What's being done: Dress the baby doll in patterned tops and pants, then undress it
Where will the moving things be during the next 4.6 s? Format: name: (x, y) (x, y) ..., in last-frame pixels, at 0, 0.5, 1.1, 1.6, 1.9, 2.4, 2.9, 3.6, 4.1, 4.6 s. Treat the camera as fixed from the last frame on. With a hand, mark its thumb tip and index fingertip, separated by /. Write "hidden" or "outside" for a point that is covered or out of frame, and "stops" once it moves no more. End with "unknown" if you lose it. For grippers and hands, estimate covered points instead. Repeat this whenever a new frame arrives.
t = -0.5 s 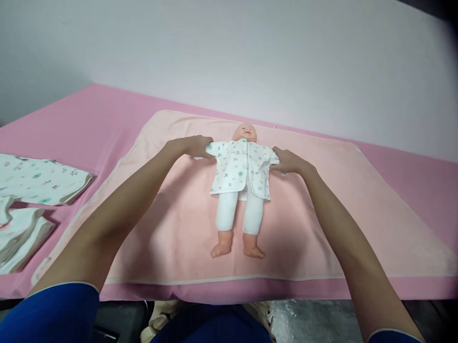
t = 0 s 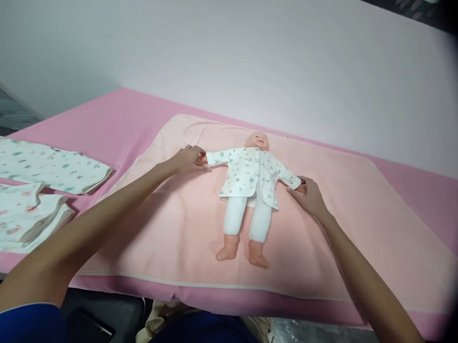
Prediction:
left hand: (210, 171)/(205, 157) (217, 169)/(209, 167) (213, 158)/(210, 153) (250, 168)/(256, 156) (240, 205)/(244, 184) (225, 198)/(224, 189) (242, 210)/(235, 201) (201, 168)/(194, 178) (242, 146)/(237, 155) (217, 157)/(217, 150)
right hand: (289, 189)/(292, 181) (290, 189)/(296, 190) (294, 179)/(302, 170) (254, 185)/(259, 161) (263, 208)/(267, 197) (272, 212)/(277, 204) (260, 213)/(268, 210) (310, 202)/(312, 212) (276, 162)/(275, 165) (281, 188)/(283, 177)

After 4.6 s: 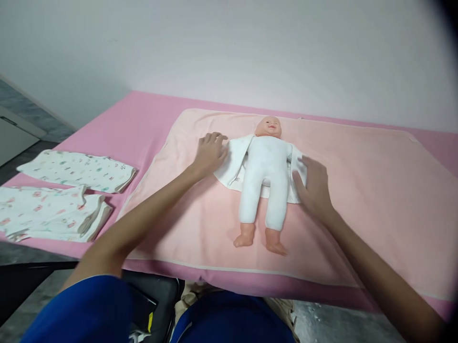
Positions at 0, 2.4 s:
white baby top with green pattern: (263, 167) (243, 193)
white baby pants with green pattern: (79, 171) (292, 189)
right hand: (297, 174)/(298, 162) (301, 191)/(297, 171)

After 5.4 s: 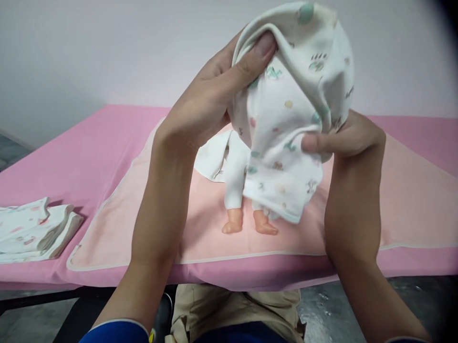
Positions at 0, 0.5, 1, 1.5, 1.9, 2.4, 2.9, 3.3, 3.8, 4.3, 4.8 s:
white baby pants with green pattern: (292, 110) (304, 93) (315, 98) (264, 193) (255, 204) (249, 234) (245, 222) (250, 215) (256, 212) stops
left hand: (272, 38)/(294, 65) (265, 69)/(261, 86) (292, 53)/(280, 103) (271, 219)/(264, 184) (240, 209)/(244, 196) (224, 243)/(223, 231) (220, 216)/(223, 224) (222, 211)/(222, 196) (265, 182)/(265, 186) (262, 191)/(263, 191) (258, 204)/(256, 202)

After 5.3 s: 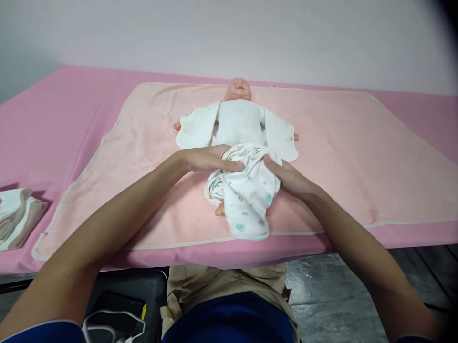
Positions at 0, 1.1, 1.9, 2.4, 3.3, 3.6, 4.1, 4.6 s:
white baby pants with green pattern: (245, 186) (250, 184) (253, 201) (264, 206) (255, 187) (243, 185) (243, 181) (242, 180)
left hand: (248, 172)/(251, 173) (247, 178)/(254, 178) (251, 201)/(256, 191) (249, 203)/(255, 189) (257, 192)/(243, 182) (257, 162)/(246, 171) (254, 153)/(253, 163) (233, 159)/(220, 164)
right hand: (262, 158)/(243, 159) (284, 212)/(275, 213) (256, 208)/(255, 187) (276, 208)/(271, 201) (267, 155)/(263, 167) (252, 155)/(248, 158) (249, 145)/(247, 164) (257, 156)/(269, 165)

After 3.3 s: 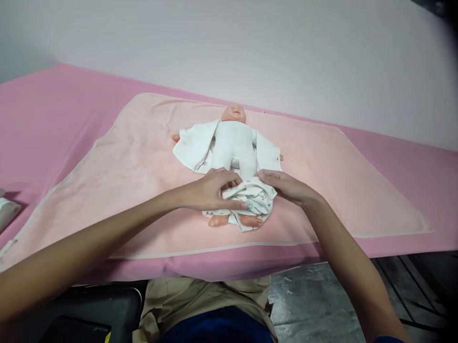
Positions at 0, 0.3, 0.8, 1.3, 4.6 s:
white baby pants with green pattern: (247, 200) (237, 198) (237, 195) (236, 193) (233, 167)
left hand: (249, 205)/(237, 195) (251, 179)/(240, 186) (248, 171)/(246, 179) (229, 174)/(217, 177) (224, 122)/(218, 122)
right hand: (259, 174)/(255, 183) (247, 173)/(243, 174) (245, 165)/(241, 180) (250, 173)/(259, 181) (244, 124)/(250, 129)

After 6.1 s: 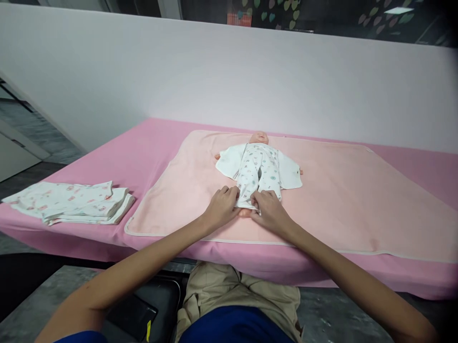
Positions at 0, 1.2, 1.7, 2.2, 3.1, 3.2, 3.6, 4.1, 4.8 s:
white baby pants with green pattern: (258, 175) (260, 178) (260, 182) (259, 184) (260, 184) (261, 184) (260, 201) stops
left hand: (237, 205)/(237, 201) (264, 217)/(260, 214) (240, 197)/(243, 194) (243, 181)/(242, 182) unknown
right hand: (254, 208)/(253, 206) (271, 220)/(277, 215) (299, 213)/(296, 209) (276, 188)/(279, 189) unknown

